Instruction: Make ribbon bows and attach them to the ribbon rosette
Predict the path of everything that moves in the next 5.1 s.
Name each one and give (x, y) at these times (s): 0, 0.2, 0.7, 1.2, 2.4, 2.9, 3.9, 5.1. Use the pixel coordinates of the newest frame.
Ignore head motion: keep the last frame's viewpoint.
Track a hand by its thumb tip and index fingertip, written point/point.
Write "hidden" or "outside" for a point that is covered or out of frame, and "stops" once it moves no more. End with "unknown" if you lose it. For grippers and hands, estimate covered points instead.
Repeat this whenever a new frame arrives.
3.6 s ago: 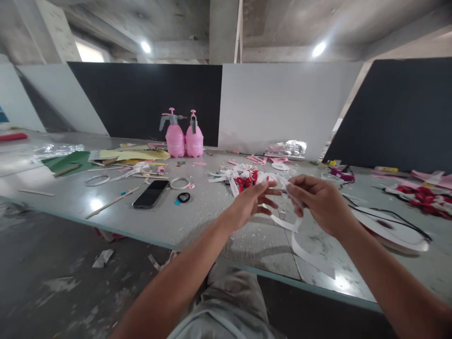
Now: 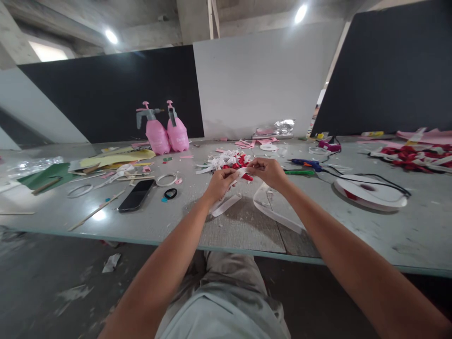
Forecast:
white printed ribbon strip: (258, 188) (259, 168) (243, 183) (243, 182) (246, 181) (242, 175) stops
right hand: (247, 168)/(248, 169) (253, 162)/(250, 160) (243, 174)/(239, 174) (247, 173)/(244, 173) (256, 168)/(254, 171) (237, 171)/(241, 175) (243, 164)/(246, 173) (239, 172)/(241, 177)

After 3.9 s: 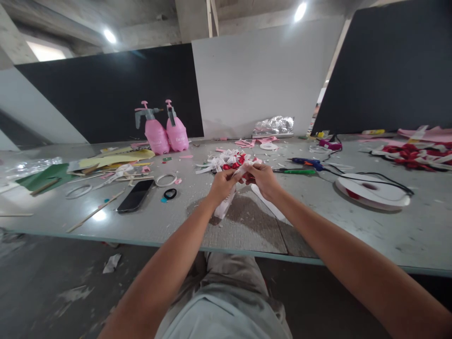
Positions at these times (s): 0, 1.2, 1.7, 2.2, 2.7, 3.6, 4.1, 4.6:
right hand: (243, 163)/(246, 173) (240, 172)/(242, 177) (241, 171)/(243, 176) (245, 165)/(245, 173) (248, 160)/(249, 168) (246, 161)/(250, 174) (244, 172)/(240, 172) (245, 178)/(241, 179)

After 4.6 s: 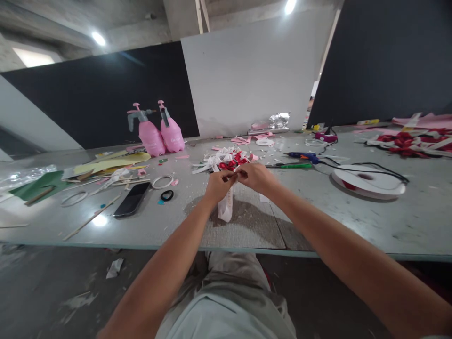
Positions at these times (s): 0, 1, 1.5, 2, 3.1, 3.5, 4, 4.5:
white printed ribbon strip: (234, 179) (233, 178) (234, 178) (240, 171) (233, 176) (238, 171) (234, 172) (235, 175)
right hand: (240, 176)/(236, 176) (240, 175)/(237, 175) (239, 173)/(237, 173) (256, 164)/(254, 165) (238, 173)/(235, 173) (255, 162)/(252, 165) (236, 171)/(236, 172) (240, 173)/(238, 174)

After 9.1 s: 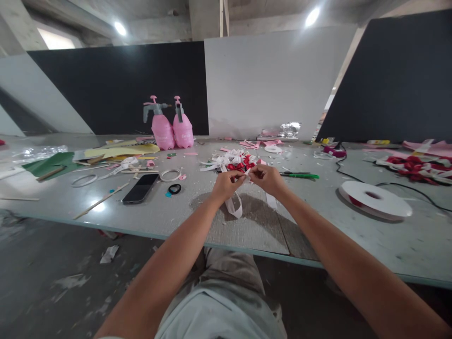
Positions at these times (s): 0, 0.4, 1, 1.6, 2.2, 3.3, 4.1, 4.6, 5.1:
left hand: (246, 177)/(247, 178) (249, 176)/(248, 180) (248, 176)/(248, 179) (247, 173)/(249, 174) (248, 177)/(244, 183) (245, 166)/(248, 170) (244, 165)/(246, 172) (244, 166)/(247, 179) (250, 173)/(248, 182)
right hand: (251, 176)/(250, 176) (248, 172)/(256, 182) (249, 173)/(254, 181) (250, 174)/(251, 171) (245, 172)/(254, 180) (247, 166)/(248, 176) stops

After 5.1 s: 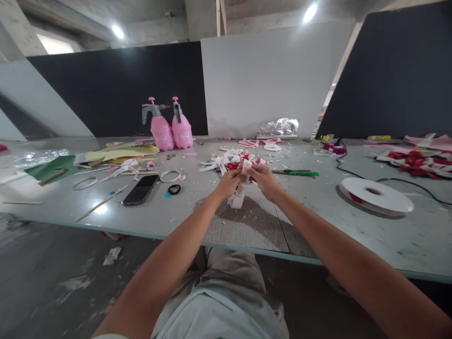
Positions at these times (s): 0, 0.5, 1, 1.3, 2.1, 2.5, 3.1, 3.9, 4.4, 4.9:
right hand: (244, 167)/(241, 172) (259, 157)/(254, 167) (252, 162)/(254, 175) (249, 172)/(244, 173) (249, 177)/(250, 181) stops

